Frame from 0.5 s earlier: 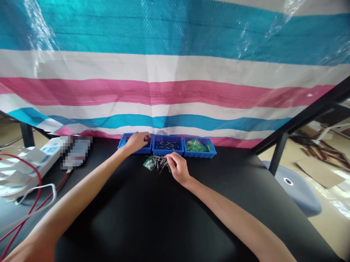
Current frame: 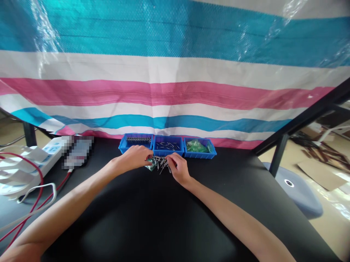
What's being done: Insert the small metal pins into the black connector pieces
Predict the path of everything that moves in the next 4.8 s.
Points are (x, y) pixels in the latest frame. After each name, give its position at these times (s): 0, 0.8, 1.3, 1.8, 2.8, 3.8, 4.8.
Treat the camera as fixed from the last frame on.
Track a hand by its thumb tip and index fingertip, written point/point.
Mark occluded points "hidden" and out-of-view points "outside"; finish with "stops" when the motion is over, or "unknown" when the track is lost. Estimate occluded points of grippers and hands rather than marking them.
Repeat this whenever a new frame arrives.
small black connector piece: hidden hidden hidden (164, 162) (161, 155) stops
left hand: (152, 161)/(150, 159) (161, 170)/(159, 165) (161, 170)/(159, 171) (163, 167)/(162, 166) (161, 155)/(161, 156) stops

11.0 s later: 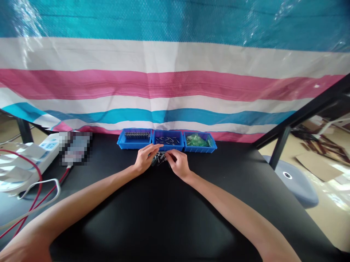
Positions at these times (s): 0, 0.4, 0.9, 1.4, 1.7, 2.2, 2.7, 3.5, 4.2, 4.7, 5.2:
small black connector piece: (161, 150) (161, 151) (162, 152) (163, 153) (163, 152) (162, 152) (162, 152) (162, 151) (164, 152) (164, 154) (165, 156)
left hand: (158, 150)/(162, 146) (159, 151)/(160, 149) (160, 154)/(161, 150) (162, 154)/(162, 153) (160, 154)/(164, 151) (156, 150)/(161, 151) (157, 150)/(162, 151) (158, 152)/(162, 149) (161, 154)/(165, 150) (162, 156)/(166, 154) (162, 158)/(166, 157)
right hand: (167, 154)/(164, 156) (168, 155)/(165, 151) (165, 156)/(163, 154) (169, 154)/(166, 154) (166, 155)/(164, 157) (167, 154)/(172, 166) (169, 156)/(177, 166) (172, 155)/(170, 164) (176, 156)/(172, 164) (171, 157)/(168, 164) (170, 158)/(168, 165)

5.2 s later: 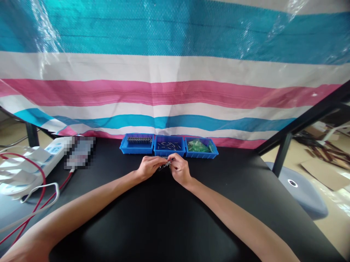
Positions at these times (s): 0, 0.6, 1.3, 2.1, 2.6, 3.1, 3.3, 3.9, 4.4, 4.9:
small black connector piece: (166, 161) (166, 161) (165, 157) (162, 155) (161, 155) (162, 156) stops
left hand: (163, 162)/(167, 162) (163, 163)/(167, 163) (162, 158)/(164, 155) (161, 156)/(162, 153) (160, 155)/(160, 155) (160, 157)/(161, 156) (160, 157)/(161, 155) (160, 157)/(161, 156) stops
right hand: (172, 162)/(169, 170) (173, 162)/(169, 169) (171, 158)/(168, 159) (169, 159)/(167, 161) (169, 160)/(167, 161) (168, 162)/(165, 162) (170, 161)/(168, 161) (170, 159)/(167, 159) (170, 159)/(166, 159) (169, 160)/(165, 159)

